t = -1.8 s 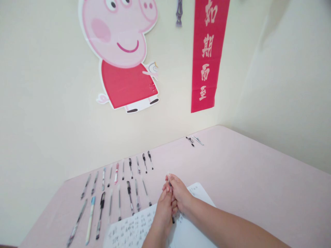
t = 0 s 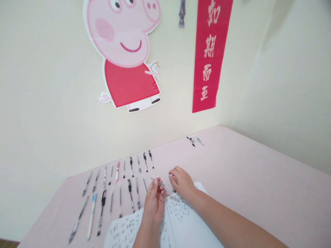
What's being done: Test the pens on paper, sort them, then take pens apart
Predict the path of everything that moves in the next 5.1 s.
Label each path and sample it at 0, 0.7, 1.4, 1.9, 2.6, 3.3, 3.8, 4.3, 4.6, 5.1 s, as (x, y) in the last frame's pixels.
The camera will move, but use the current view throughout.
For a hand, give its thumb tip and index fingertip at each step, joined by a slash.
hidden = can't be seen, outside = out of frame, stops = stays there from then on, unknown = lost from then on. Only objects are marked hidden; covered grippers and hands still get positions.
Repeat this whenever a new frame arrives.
small black pen end plug: (170, 193) (169, 178) (169, 177) (170, 177) (170, 177) hidden hidden hidden (171, 176) (170, 174)
right hand: (171, 177)/(168, 178) (169, 175)/(174, 184) (169, 174)/(173, 184) (170, 173)/(174, 182) (169, 175)/(173, 182) (169, 176)/(172, 181) (169, 176)/(173, 180) (169, 176)/(172, 179) (170, 173)/(173, 180) (171, 176)/(171, 176)

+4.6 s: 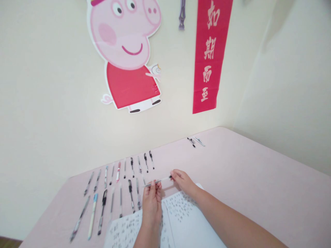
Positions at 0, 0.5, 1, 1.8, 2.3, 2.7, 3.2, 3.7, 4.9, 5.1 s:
clear pen barrel: (158, 181) (157, 180) (157, 181) (150, 184) (149, 184) (156, 184) (161, 185) (163, 185) (168, 185) (169, 185)
thin ink refill: hidden hidden hidden (164, 178) (174, 169) (170, 176) stops
left hand: (154, 183)/(154, 183) (153, 183)/(153, 184) (153, 182)/(153, 182) (148, 182)/(149, 183) (147, 183)/(148, 185) (158, 181)/(158, 185) (161, 182)/(162, 185) (164, 182)/(164, 184) (168, 184)/(165, 184) (166, 183)/(163, 187)
right hand: (170, 173)/(173, 181) (171, 177)/(171, 176) (173, 176)/(170, 176) (173, 173)/(175, 175) (183, 165)/(184, 168) (180, 174)/(179, 175) (181, 173)/(179, 175) (179, 177)/(176, 178) (178, 186)/(175, 187) (181, 184)/(178, 185)

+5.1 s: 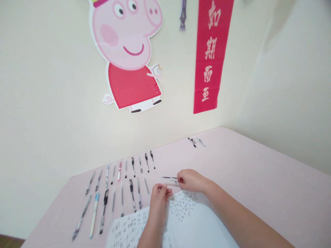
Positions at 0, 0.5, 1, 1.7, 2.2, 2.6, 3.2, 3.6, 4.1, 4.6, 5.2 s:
thin ink refill: (171, 178) (171, 178) (166, 178) (179, 151) (184, 141) stops
gel pen with black grip: (153, 159) (153, 159) (153, 159) (153, 159) (153, 159) (153, 159) (153, 159) (153, 159) (152, 159) (157, 162) (168, 173)
pen cap with black clip: (151, 154) (151, 154) (151, 154) (151, 154) (151, 154) (151, 154) (151, 154) (151, 154) (151, 154) (152, 156) (161, 168)
right hand: (182, 183)/(179, 184) (177, 188)/(174, 177) (174, 185)/(165, 179) (185, 158)/(179, 152) (187, 148)/(183, 143) (187, 146)/(184, 142) (183, 148)/(180, 144) (174, 164)/(169, 162) (152, 174)/(149, 167) (157, 176)/(158, 167) (176, 181)/(173, 184)

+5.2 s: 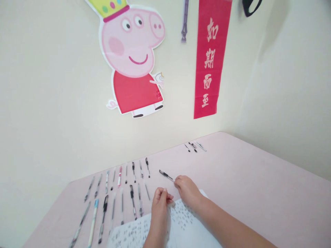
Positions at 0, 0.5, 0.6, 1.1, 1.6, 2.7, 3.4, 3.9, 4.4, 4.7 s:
gel pen with black grip: (170, 178) (162, 186) (162, 189) (165, 203) (166, 208) (172, 213) (177, 214) (176, 215) (173, 207) (172, 204)
pen cap with black clip: (162, 173) (151, 179) (150, 184) (156, 184) (162, 184) (172, 188) (174, 185) (176, 175) (175, 186) (175, 187)
left hand: (167, 189)/(167, 195) (161, 186)/(161, 184) (156, 186)/(158, 184) (158, 187)/(160, 184) (162, 186)/(164, 190) (172, 190)/(171, 194) (174, 191)/(178, 195) (173, 192)/(177, 192) (168, 190)/(167, 184) (169, 190)/(167, 183)
right hand: (178, 186)/(174, 189) (172, 194)/(171, 187) (172, 196)/(170, 188) (172, 193)/(170, 193) (172, 191)/(168, 188) (170, 188)/(165, 192) (174, 179)/(170, 187) (175, 178)/(172, 176) (175, 187)/(172, 186) (177, 188)/(173, 188)

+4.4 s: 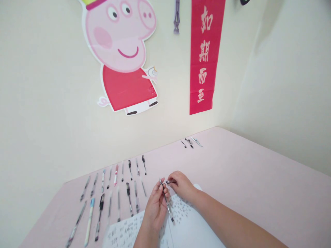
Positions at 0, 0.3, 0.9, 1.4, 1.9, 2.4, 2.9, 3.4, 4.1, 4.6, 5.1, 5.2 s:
left hand: (163, 187)/(162, 180) (164, 186)/(162, 179) (168, 187)/(166, 185) (169, 187)/(169, 190) (168, 186)/(169, 189) (169, 186)/(170, 189) (168, 186)/(171, 189) (168, 186)/(171, 188) (169, 186)/(170, 190) (170, 187)/(171, 191) (168, 185)/(169, 189) (168, 185)/(170, 188)
right hand: (171, 183)/(167, 183) (173, 184)/(169, 184) (165, 179)/(167, 182) (165, 180)/(166, 184) (164, 181)/(168, 183) (165, 181)/(168, 183) (165, 181)/(167, 183) (166, 180)/(166, 182) (165, 181)/(168, 183) (168, 175)/(168, 176) (170, 178)/(167, 177) (168, 179)/(166, 179)

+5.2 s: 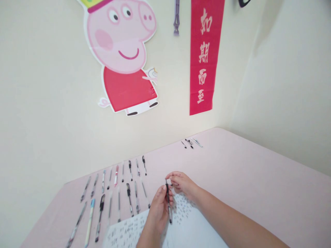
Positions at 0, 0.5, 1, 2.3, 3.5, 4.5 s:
gel pen with black grip: (169, 203) (170, 206) (172, 209) (169, 193) (173, 194) (170, 189)
black ink refill: (167, 181) (170, 182) (178, 172) (167, 189) (174, 192) (173, 187)
left hand: (168, 185)/(170, 189) (170, 187)/(173, 192) (176, 190)/(176, 195) (166, 185)/(164, 190) (154, 185)/(151, 186) (154, 185)/(153, 186)
right hand: (169, 179)/(166, 179) (169, 175)/(171, 177) (180, 161)/(180, 163) (170, 190)/(169, 192) (182, 194)/(179, 195) (176, 191)/(169, 179)

